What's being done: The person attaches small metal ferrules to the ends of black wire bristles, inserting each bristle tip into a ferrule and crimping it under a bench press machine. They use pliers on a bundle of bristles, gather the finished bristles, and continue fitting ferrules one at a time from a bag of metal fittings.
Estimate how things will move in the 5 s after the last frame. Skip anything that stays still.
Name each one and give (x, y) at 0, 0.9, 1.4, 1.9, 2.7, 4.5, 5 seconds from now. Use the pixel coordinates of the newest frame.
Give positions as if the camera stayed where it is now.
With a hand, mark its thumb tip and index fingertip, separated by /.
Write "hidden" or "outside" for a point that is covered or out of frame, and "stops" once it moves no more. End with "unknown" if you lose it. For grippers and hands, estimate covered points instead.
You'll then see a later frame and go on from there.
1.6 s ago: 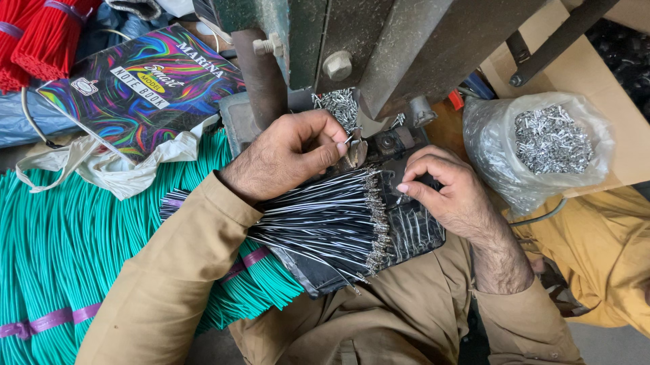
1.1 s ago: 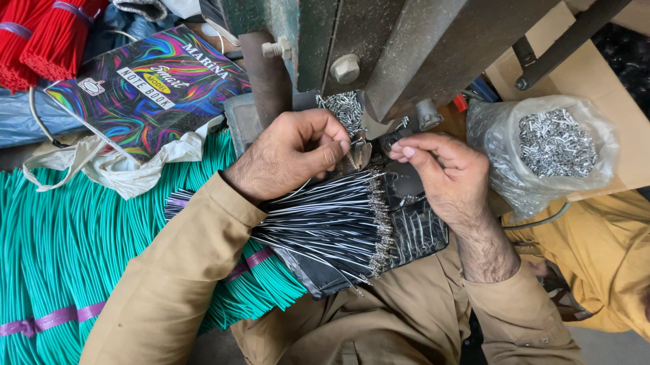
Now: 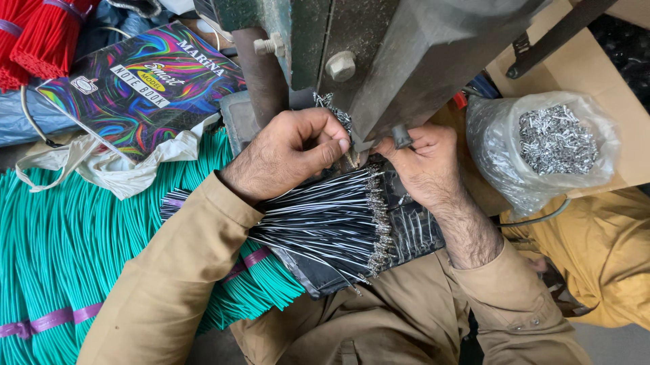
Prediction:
black wire bundle with metal ferrule tips: (307, 219) (307, 219) (307, 219) (307, 219) (281, 199) (209, 306) (208, 311)
left hand: (345, 148)/(342, 151) (346, 159)/(344, 158) (343, 146)/(343, 146) (342, 134)/(341, 137) (232, 213)/(243, 172) (219, 296)/(207, 311) (214, 299)/(181, 290)
right hand: (376, 141)/(375, 141) (409, 175)/(409, 169) (424, 122)/(432, 129) (429, 166)/(436, 162) (395, 151)/(399, 149) (466, 124)/(460, 124) unknown

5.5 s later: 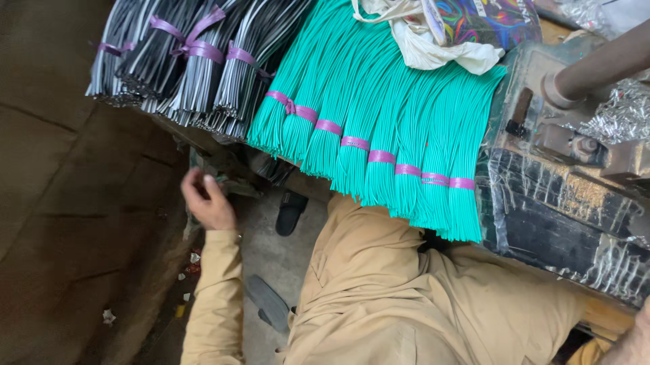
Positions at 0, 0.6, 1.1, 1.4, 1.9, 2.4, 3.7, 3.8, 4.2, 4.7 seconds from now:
black wire bundle with bare copper tips and purple tie: (252, 49) (228, 14) (302, 74) (380, 138) (622, 334) (467, 293) (486, 294) (483, 301) (449, 264) (451, 279)
left hand: (207, 168)/(194, 158) (234, 79)/(185, 54) unknown
right hand: (640, 254)/(635, 250) (629, 269)/(637, 271) (596, 263)/(605, 261) (598, 249)/(609, 248) outside/(524, 254) (430, 325)/(420, 291) (438, 280)/(444, 272) (439, 282)/(445, 272) (441, 272)/(475, 248) (423, 319)/(431, 271)

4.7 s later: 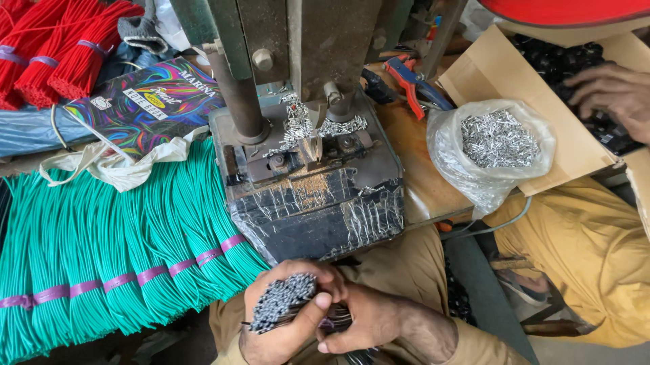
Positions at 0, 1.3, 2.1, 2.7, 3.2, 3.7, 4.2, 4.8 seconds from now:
black wire bundle with bare copper tips and purple tie: (303, 309) (318, 274) (335, 277) (341, 280) (334, 277) (347, 285) (342, 288) (339, 283)
red and blue wire stripper pliers: (410, 83) (419, 208) (349, 249) (349, 241) (365, 238) (411, 181) (524, 123) (524, 123)
left hand: (326, 298)/(323, 281) (346, 277)/(344, 256) (364, 280)/(363, 256) (374, 288)/(371, 240) (368, 279)/(366, 266) (371, 293)/(360, 278) (373, 296)/(361, 284) (363, 296)/(356, 267)
right hand: (325, 351)/(310, 303) (459, 254)/(437, 188) (399, 266)/(366, 245) (390, 264)/(361, 248) (402, 264)/(381, 247) (440, 212)/(428, 191) (467, 209)/(463, 180) (341, 326)/(330, 290)

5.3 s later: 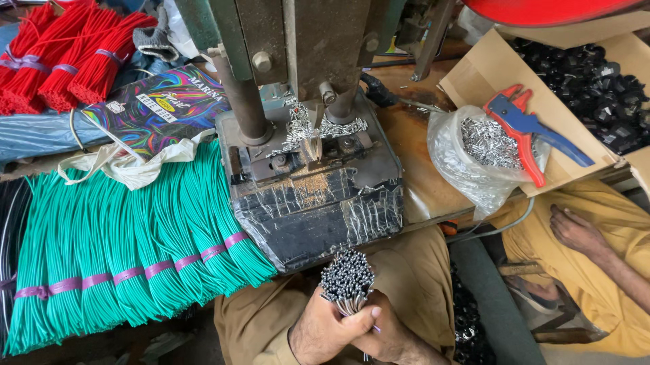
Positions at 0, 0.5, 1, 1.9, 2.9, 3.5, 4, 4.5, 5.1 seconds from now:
black wire bundle with bare copper tips and purple tie: (348, 286) (323, 278) (337, 316) (314, 288) (337, 272) (353, 273) (350, 279) (348, 272) (364, 270)
red and blue wire stripper pliers: (521, 124) (521, 124) (521, 124) (519, 122) (397, 201) (349, 242) (347, 244) (384, 219) (373, 236)
left hand: (375, 314)/(370, 279) (358, 283)/(349, 266) (364, 325)/(362, 304) (344, 287)/(331, 275) (367, 264)/(367, 245) (379, 278)/(380, 248) (380, 283)/(387, 254) (381, 274)/(379, 260) (386, 282)/(380, 257)
right hand: (341, 328)/(339, 310) (339, 321)/(327, 271) outside/(344, 363) (509, 143)/(531, 117) (406, 260)/(388, 214) (403, 270)/(374, 243) (397, 272)/(370, 252) (416, 265)/(398, 240) (421, 251)/(400, 229)

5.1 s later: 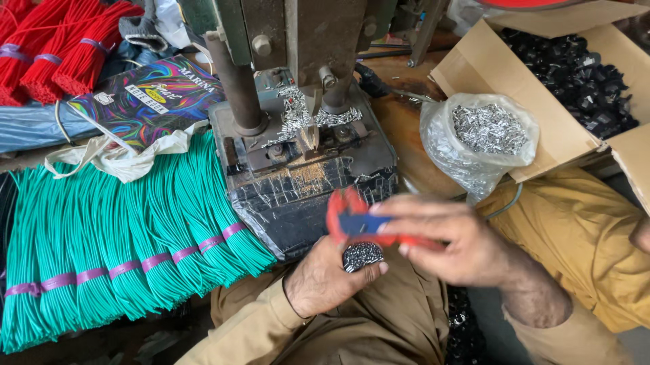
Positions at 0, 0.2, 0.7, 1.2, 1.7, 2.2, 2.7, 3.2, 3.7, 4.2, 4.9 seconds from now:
black wire bundle with bare copper tips and purple tie: (361, 259) (352, 263) (354, 274) (334, 287) (274, 285) (253, 290) (230, 228) (235, 215) (241, 216) (244, 210) (270, 203)
red and blue wire stripper pliers: (370, 224) (509, 105) (509, 117) stops
left hand: (383, 269)/(376, 245) (380, 272)/(371, 260) (384, 285)/(375, 274) (352, 272)/(342, 259) (236, 244)/(231, 240) (184, 251)/(187, 248) outside (300, 214)/(305, 154) (321, 215)/(313, 176) (315, 220)/(314, 205) (310, 204)/(317, 190)
right hand: (416, 238)/(396, 217) (501, 147)/(499, 121) (451, 211)/(436, 184) (332, 323)/(325, 309) (328, 320)/(313, 304) (325, 329)/(312, 311) (320, 227)/(293, 207) (324, 231)/(298, 188) (300, 191)/(300, 148) (299, 207)/(306, 160) (340, 186)/(339, 142)

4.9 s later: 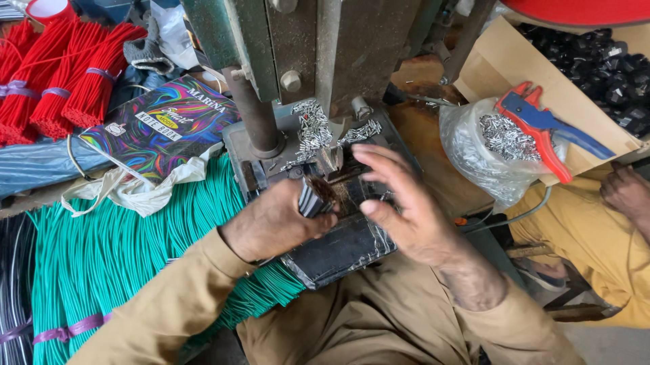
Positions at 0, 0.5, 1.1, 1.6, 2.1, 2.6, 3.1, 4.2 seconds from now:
black wire bundle with bare copper tips and purple tie: (289, 223) (271, 212) (285, 199) stops
left hand: (332, 222)/(336, 206) (316, 186)/(314, 194) (327, 170)/(330, 173) (330, 169)/(332, 170) (328, 169)/(329, 171) (327, 167)/(326, 169) (331, 171)/(330, 175) (331, 168)/(331, 169)
right hand: (364, 205)/(359, 158) (409, 193)/(409, 186) (373, 157)/(368, 157) (361, 161)/(361, 163) (360, 161)/(361, 163) (381, 182)/(375, 174) (395, 181)/(392, 176) (359, 161)/(359, 162)

